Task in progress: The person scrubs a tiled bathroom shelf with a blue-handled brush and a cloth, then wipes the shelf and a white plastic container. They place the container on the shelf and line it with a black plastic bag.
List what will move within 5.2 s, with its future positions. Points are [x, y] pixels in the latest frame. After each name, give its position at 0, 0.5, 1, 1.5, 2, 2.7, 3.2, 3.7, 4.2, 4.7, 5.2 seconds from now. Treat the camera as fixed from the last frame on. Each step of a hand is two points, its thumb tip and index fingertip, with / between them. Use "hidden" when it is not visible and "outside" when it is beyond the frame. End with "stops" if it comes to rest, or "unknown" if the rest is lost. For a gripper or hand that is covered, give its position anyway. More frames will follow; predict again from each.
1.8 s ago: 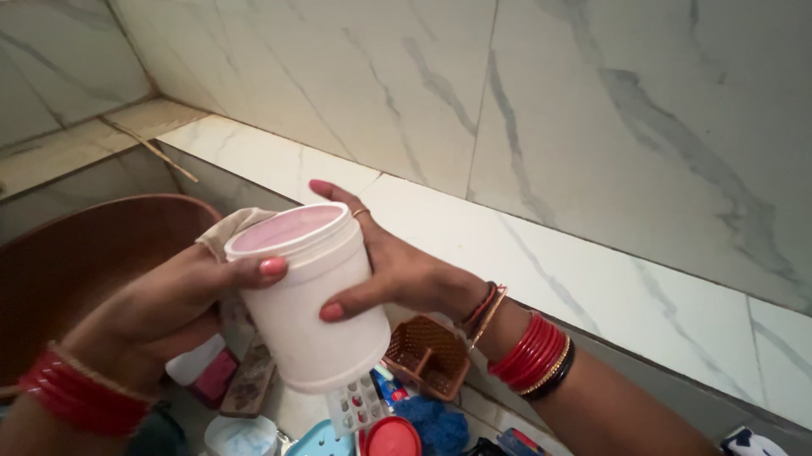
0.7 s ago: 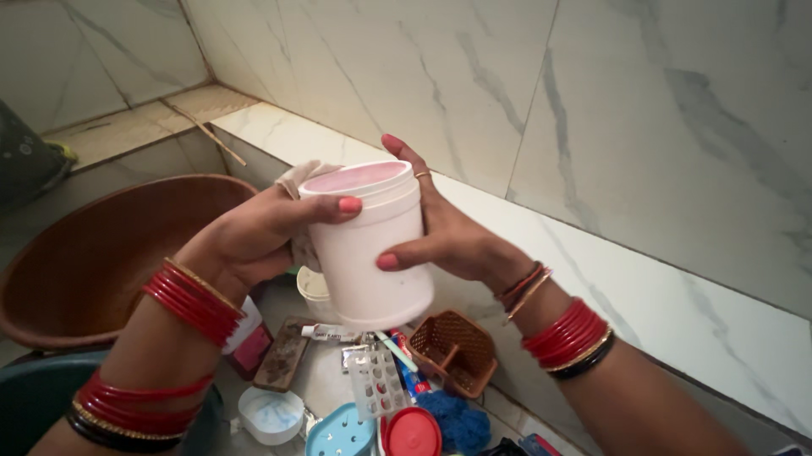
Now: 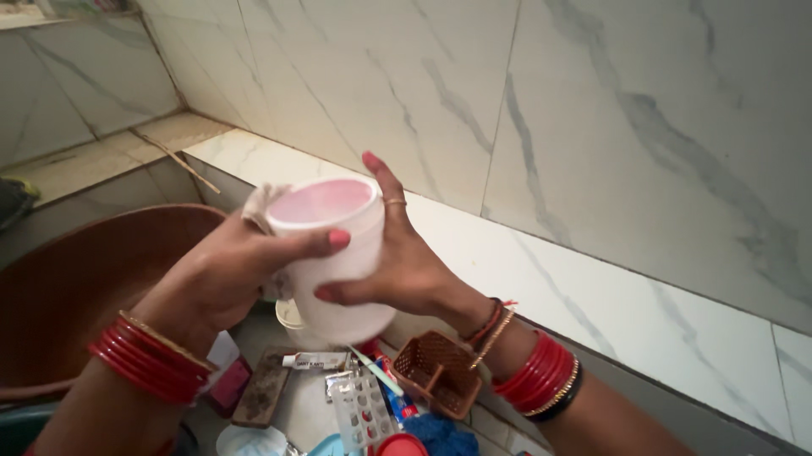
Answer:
white plastic jar with pink interior: [335, 263] [339, 283] [337, 253] [359, 302] [356, 281] [401, 284] [401, 228] [385, 248] [391, 237] [494, 225] [509, 227]
beige cloth: [263, 209] [270, 217] [265, 204] [278, 241] [269, 237] [284, 274] [315, 271] [327, 321] [408, 327] [398, 343] [369, 344]
left hand: [337, 240]/[326, 203] [321, 244]/[337, 209] [349, 241]/[333, 200] [326, 258]/[351, 231] [344, 263]/[330, 222] [247, 220]/[299, 231] [272, 206]/[331, 224] [306, 214]/[339, 219] [324, 261]/[365, 244] [356, 283]/[386, 287] [349, 302]/[363, 288]
right hand: [325, 295]/[382, 155] [350, 297]/[370, 168] [316, 292]/[379, 166] [371, 311]/[361, 191] [326, 317]/[396, 174] [423, 299]/[399, 175] [380, 233]/[431, 172] [385, 260]/[399, 167] [384, 256]/[421, 164] [467, 242]/[549, 189] [429, 284]/[467, 218]

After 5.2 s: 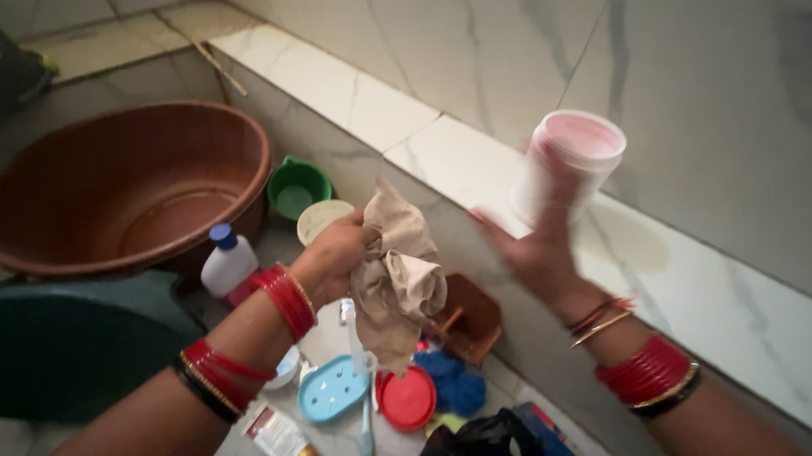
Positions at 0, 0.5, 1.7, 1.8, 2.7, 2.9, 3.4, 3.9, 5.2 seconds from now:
beige cloth: [398, 276] [348, 355] [364, 331] [372, 328] [341, 316] [338, 280] [450, 227] [411, 166] [411, 117]
white perforated plastic tray: [358, 348] hidden hidden hidden [392, 302] [401, 270] [386, 205] [415, 212] [410, 226]
black plastic bag: [488, 436] outside [423, 413] [428, 402] [444, 342] stops
left hand: [382, 230]/[398, 217] [351, 315]/[379, 307] [360, 304]/[360, 298] [357, 309]/[341, 292] [346, 285]/[352, 289] [355, 241]/[366, 252] [434, 221]/[453, 196] [383, 150]/[405, 121] [412, 128]/[405, 130]
right hand: [476, 222]/[538, 150] outside/[439, 425] [412, 344]/[410, 321] [418, 343]/[419, 318] [404, 282]/[423, 255] [397, 270]/[396, 265] [424, 221]/[402, 214] [413, 245]/[403, 185] [422, 220]/[417, 190]

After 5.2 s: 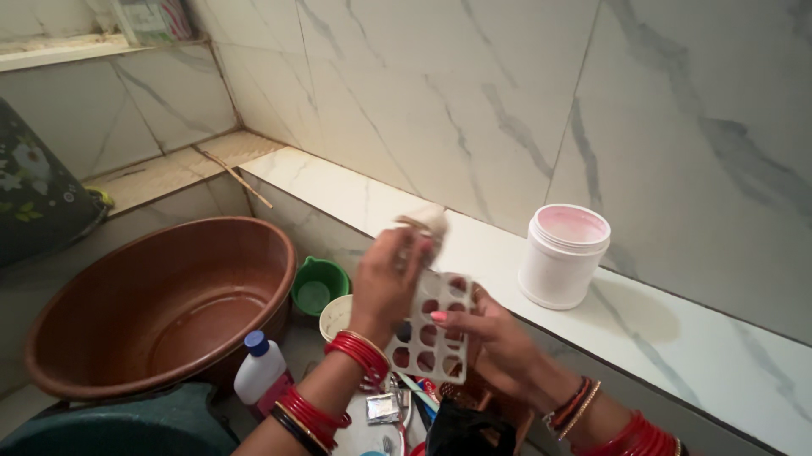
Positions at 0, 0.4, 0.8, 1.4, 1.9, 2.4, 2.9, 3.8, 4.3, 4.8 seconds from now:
beige cloth: [425, 232] [456, 253] [510, 295] [420, 239] [464, 234] [507, 210] [497, 64] [523, 128] [459, 122] [437, 126]
white perforated plastic tray: [433, 326] [458, 313] [443, 287] [468, 288] [494, 286] [563, 268] [637, 131] [524, 203] [489, 187] [473, 217]
left hand: [427, 242]/[421, 242] [465, 268]/[463, 258] [485, 317]/[493, 296] [419, 229]/[424, 230] [464, 244]/[454, 233] [507, 210]/[493, 199] [502, 60]/[476, 51] [506, 124]/[497, 110] [448, 134]/[441, 120] [420, 120]/[422, 103]
right hand: [443, 321]/[435, 291] [447, 323]/[457, 287] [457, 315]/[453, 295] [451, 321]/[442, 278] [460, 310]/[464, 285] [492, 278]/[493, 248] [504, 171]/[506, 131] [461, 226]/[466, 206] [449, 225]/[456, 179] [454, 252]/[446, 209]

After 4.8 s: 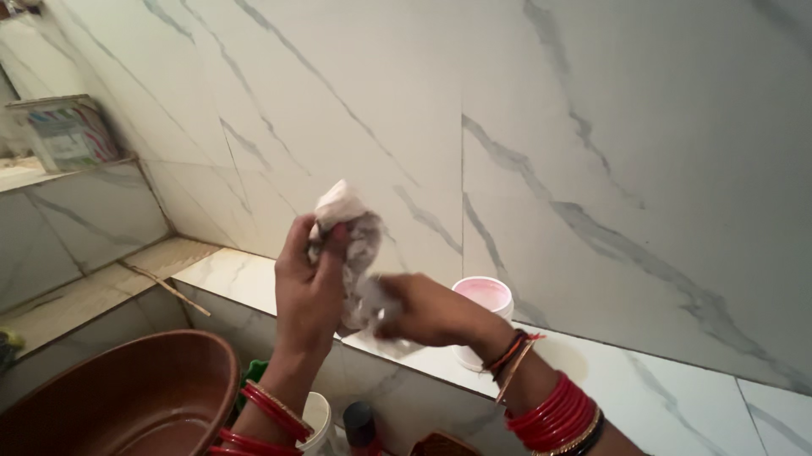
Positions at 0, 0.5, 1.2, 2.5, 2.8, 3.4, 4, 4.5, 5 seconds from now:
beige cloth: [346, 234] [380, 256] [486, 310] outside outside outside [424, 373] outside outside
white perforated plastic tray: [374, 308] [398, 247] [509, 273] outside outside outside stops
left hand: [331, 233]/[333, 218] [393, 268]/[387, 251] [446, 296]/[443, 261] outside outside [665, 314]/[641, 282] [398, 282]/[395, 288] outside outside
right hand: [376, 335]/[369, 297] [405, 230]/[381, 237] [515, 256]/[506, 243] outside outside [637, 279]/[619, 295] [391, 306]/[404, 319] outside outside

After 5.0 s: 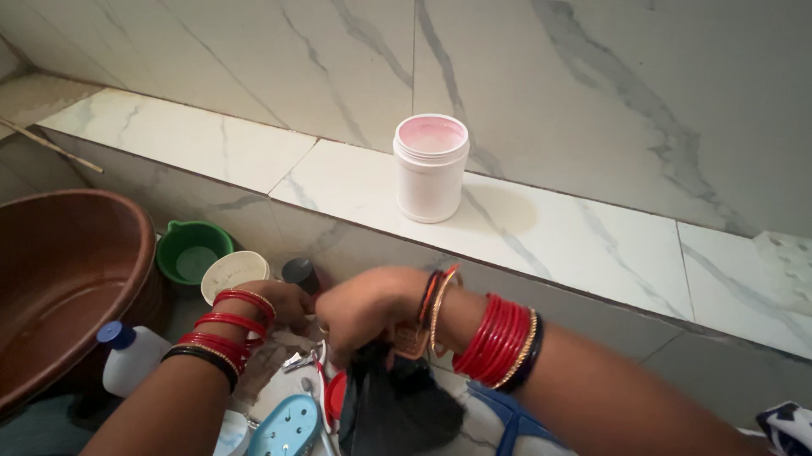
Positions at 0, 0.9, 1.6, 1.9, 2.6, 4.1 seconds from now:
beige cloth: [269, 365] [308, 396] hidden hidden hidden hidden
black plastic bag: [393, 405] [387, 321] [355, 268] [333, 230] [365, 240] [278, 222]
left hand: [304, 337]/[311, 322] [352, 254]/[360, 249] [283, 143]/[295, 142] [275, 82]/[270, 130] [318, 77]/[333, 82] [235, 115]/[241, 65]
right hand: [345, 367]/[357, 356] [329, 159]/[305, 166] [399, 141]/[354, 128] [385, 105]/[344, 84] [337, 125]/[320, 93] [337, 184]/[330, 168]

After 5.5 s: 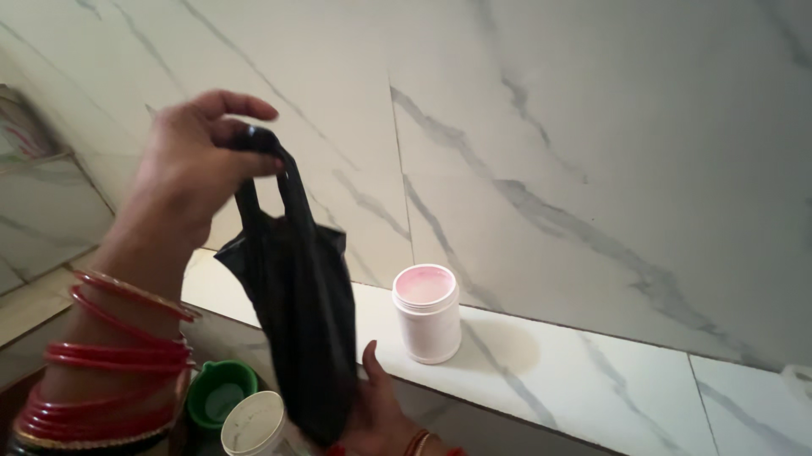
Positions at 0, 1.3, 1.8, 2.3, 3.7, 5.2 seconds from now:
black plastic bag: [302, 310] [445, 209] [475, 217] [511, 209] [495, 228] [495, 226]
left hand: [275, 169]/[270, 120] [308, 153]/[303, 123] [353, 205]/[351, 186] [379, 236]/[379, 216] [408, 261]/[412, 252] [409, 266]/[413, 257]
right hand: [376, 340]/[303, 359] [572, 228]/[542, 206] [599, 222]/[573, 199] [643, 202]/[614, 182] [609, 206]/[592, 188] [612, 195]/[607, 180]

